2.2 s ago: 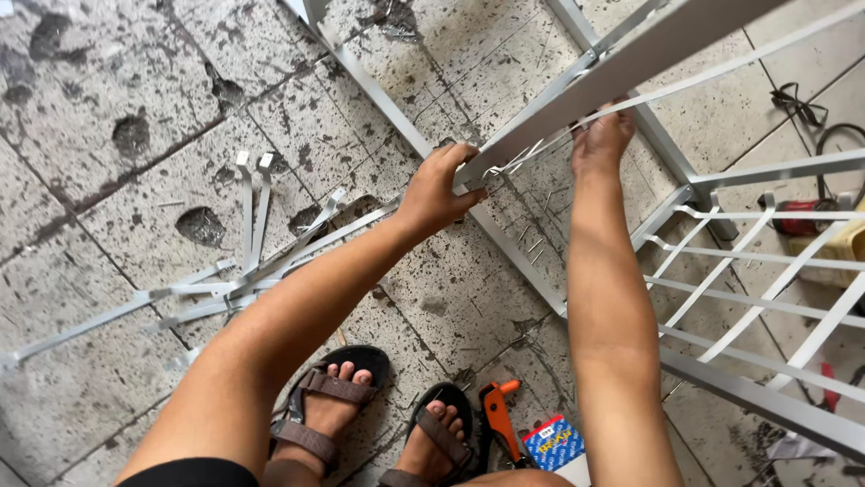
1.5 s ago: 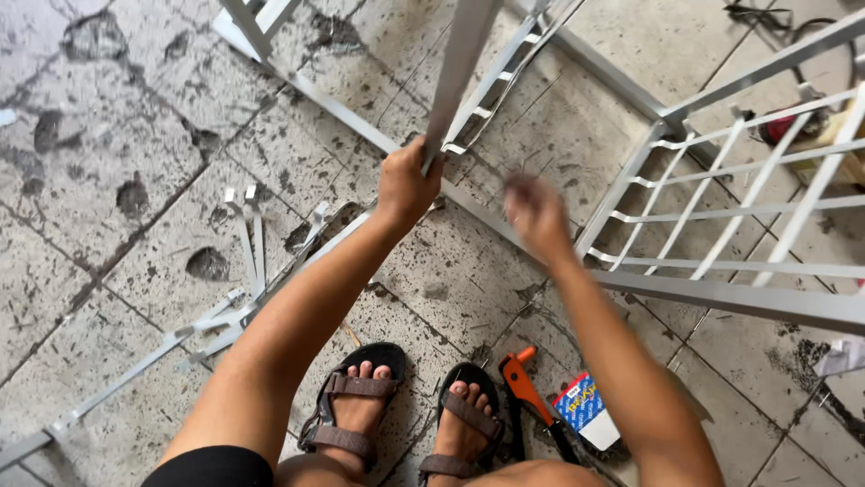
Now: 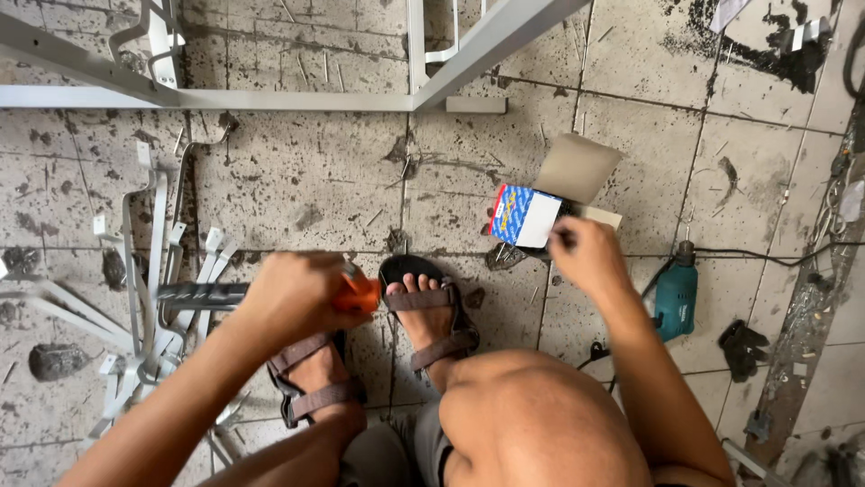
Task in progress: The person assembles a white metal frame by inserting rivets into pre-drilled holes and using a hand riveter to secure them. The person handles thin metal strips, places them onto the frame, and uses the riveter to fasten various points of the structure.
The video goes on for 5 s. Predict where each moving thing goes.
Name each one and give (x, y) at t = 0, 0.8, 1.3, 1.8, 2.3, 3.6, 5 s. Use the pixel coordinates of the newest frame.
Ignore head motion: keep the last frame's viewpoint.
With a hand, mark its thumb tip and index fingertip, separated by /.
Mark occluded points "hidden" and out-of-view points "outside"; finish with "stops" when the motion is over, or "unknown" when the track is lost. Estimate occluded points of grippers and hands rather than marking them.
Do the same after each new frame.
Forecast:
orange and black hand riveter: (341, 292) (421, 278) (422, 282) (437, 287) (430, 277) (278, 144) (280, 147)
small metal rivet: hidden hidden hidden (371, 297) (341, 304) (131, 104) hidden
left hand: (366, 317)/(346, 295) (406, 312)/(383, 283) (385, 303)/(378, 292) (399, 315)/(389, 295) (390, 322)/(377, 294) (150, 109)/(133, 96) (155, 116)/(133, 89)
right hand: (551, 241)/(548, 236) (539, 258)/(545, 249) (561, 247)/(570, 242) (365, 281)/(359, 277) (330, 284)/(329, 284) (259, 202)/(231, 209) (269, 191)/(223, 215)

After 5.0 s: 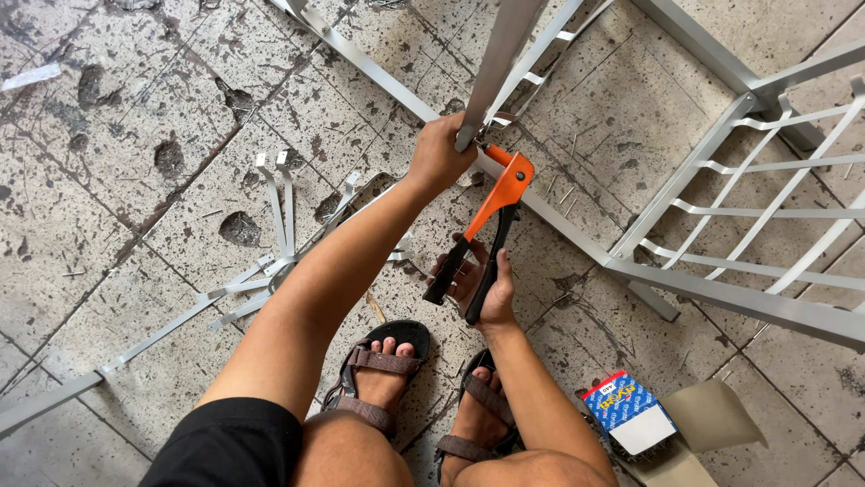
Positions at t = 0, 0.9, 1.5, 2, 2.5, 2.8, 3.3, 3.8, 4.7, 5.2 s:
orange and black hand riveter: (495, 210) (497, 202) (486, 201) (507, 193) (512, 192) (497, 186) (502, 197) (499, 212) (517, 387) (519, 393)
left hand: (468, 148)/(474, 126) (467, 151)/(472, 132) (534, 200)/(478, 133) (534, 188)/(473, 134) (537, 191)/(478, 136) (535, 187)/(473, 133) (538, 198)/(476, 136) (543, 214)/(464, 161) (521, 377)/(496, 369) (511, 384)/(487, 372)
right hand: (508, 249)/(458, 235) (515, 237)/(456, 240) (426, 252)/(429, 243) (483, 290)/(457, 250) (506, 290)/(472, 244) (427, 242)/(426, 239) (443, 255)/(428, 240) (425, 268)/(429, 282) (622, 451)/(642, 434) (671, 485)/(664, 482)

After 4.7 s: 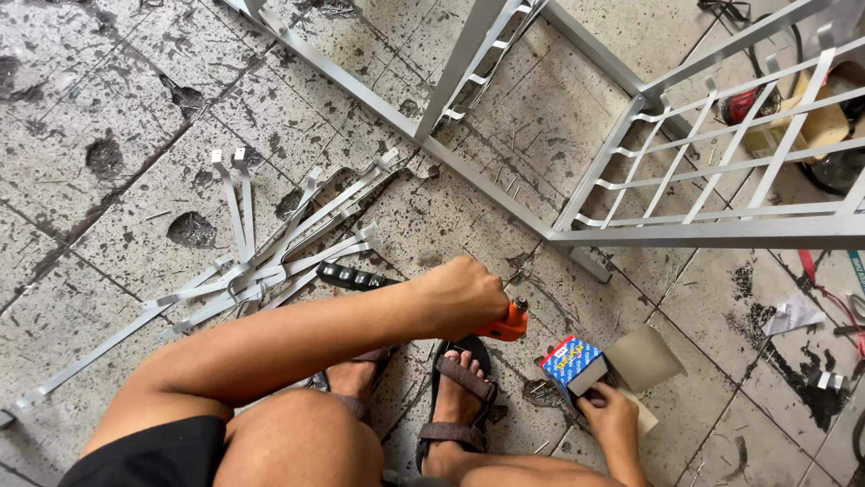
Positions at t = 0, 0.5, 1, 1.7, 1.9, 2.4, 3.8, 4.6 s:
orange and black hand riveter: (497, 325) (499, 330) (500, 339) (512, 213) (486, 188) (471, 182) (457, 169) (459, 168)
small metal rivet: hidden (608, 403) (519, 320) (473, 155) (464, 121) (451, 118) hidden hidden
left hand: (499, 316)/(478, 312) (491, 325)/(470, 316) (495, 331)/(474, 332) (549, 207)/(521, 195) (454, 150)/(443, 138) (454, 135)/(449, 119) (445, 24)/(478, 80) (465, 13)/(483, 47)
right hand: (578, 401)/(591, 383) (622, 408)/(616, 409) (526, 319)/(534, 287) (490, 285)/(468, 246) (494, 234)/(449, 217) (476, 225)/(439, 211) (460, 208)/(411, 200) (453, 208)/(409, 200)

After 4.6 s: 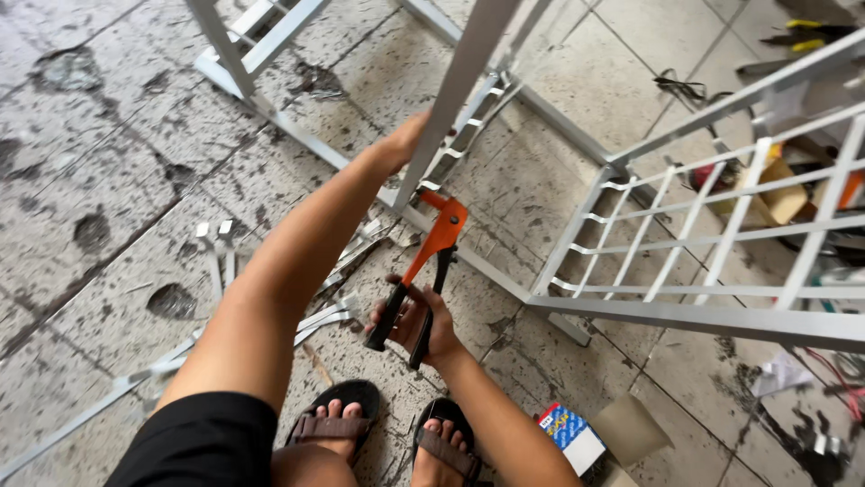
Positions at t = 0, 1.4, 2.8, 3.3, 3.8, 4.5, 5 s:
orange and black hand riveter: (435, 246) (435, 244) (440, 237) (445, 239) (441, 234) (442, 262) (445, 347)
left hand: (439, 109)/(458, 134) (382, 119)/(389, 124) (479, 239)/(414, 184) (477, 238)/(417, 182) (477, 237)/(416, 181) (447, 246)/(397, 211) (460, 386)/(425, 356)
right hand: (429, 285)/(387, 275) (418, 289)/(385, 276) (400, 307)/(395, 297) (421, 327)/(399, 291) (378, 291)/(382, 296) (395, 291)/(393, 310) (386, 419)/(372, 400)

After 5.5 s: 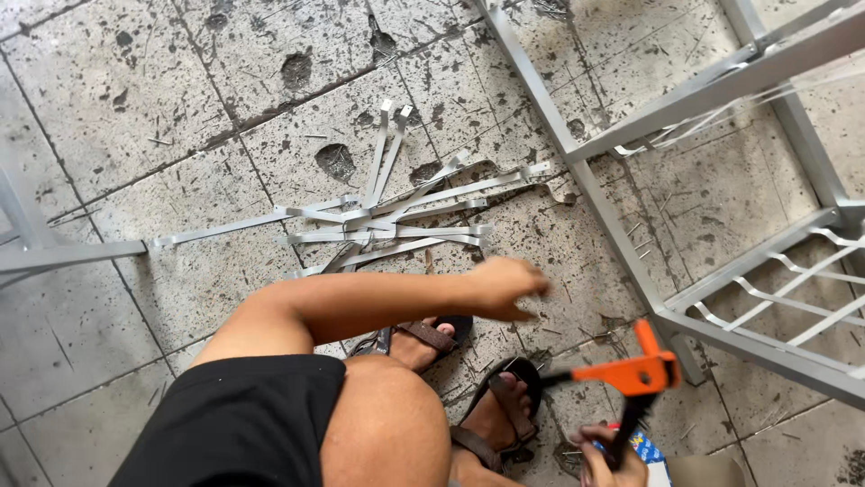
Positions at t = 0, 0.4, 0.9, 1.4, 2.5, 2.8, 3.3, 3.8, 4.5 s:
orange and black hand riveter: (622, 379) (582, 396) (560, 372) stops
thin white metal strip with bent ends: (385, 235) (376, 234) (408, 229) (416, 229) (820, 84) (803, 83) (813, 53) (820, 31) (820, 49)
left hand: (536, 322)/(539, 302) (458, 240)/(441, 232) (553, 280)/(548, 285) (476, 255)/(507, 232) (637, 199)/(686, 159) (660, 174)/(705, 143) (669, 148)/(709, 122) (655, 134)/(670, 49) (652, 126)/(673, 108)
right hand: (582, 440)/(582, 431) (549, 438)/(549, 428) (596, 357)/(643, 313) (730, 204)/(738, 177) outside outside outside outside outside

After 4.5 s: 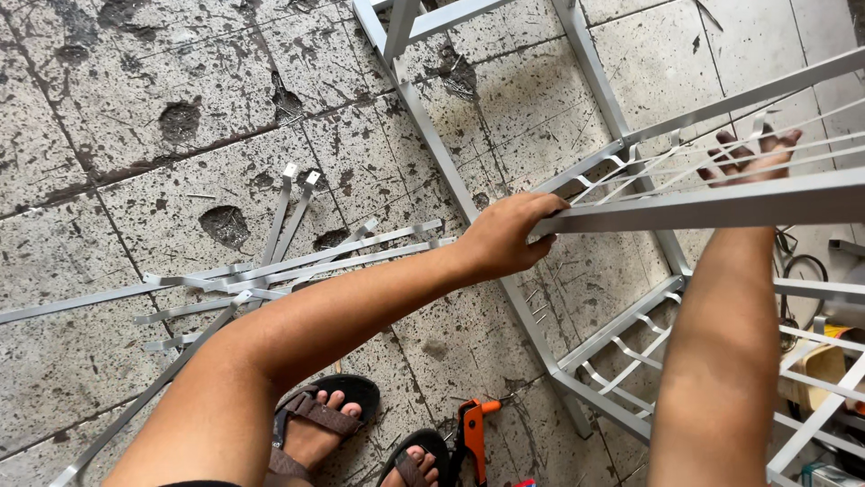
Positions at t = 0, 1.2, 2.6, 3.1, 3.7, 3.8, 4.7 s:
thin white metal strip with bent ends: hidden (288, 326) (690, 229) (720, 212) (758, 160) (767, 150) (723, 162)
left hand: (552, 235)/(568, 222) (365, 330)/(360, 331) (558, 343)/(574, 278) (546, 295)/(604, 266) (641, 266)/(689, 232) (655, 255)/(696, 224) (622, 242)/(638, 212)
right hand: (805, 132)/(759, 115) (457, 355)/(444, 357) (787, 172)/(791, 142) (813, 158)/(811, 143) (842, 98)/(860, 51) (846, 93)/(838, 60) outside/(843, 99)

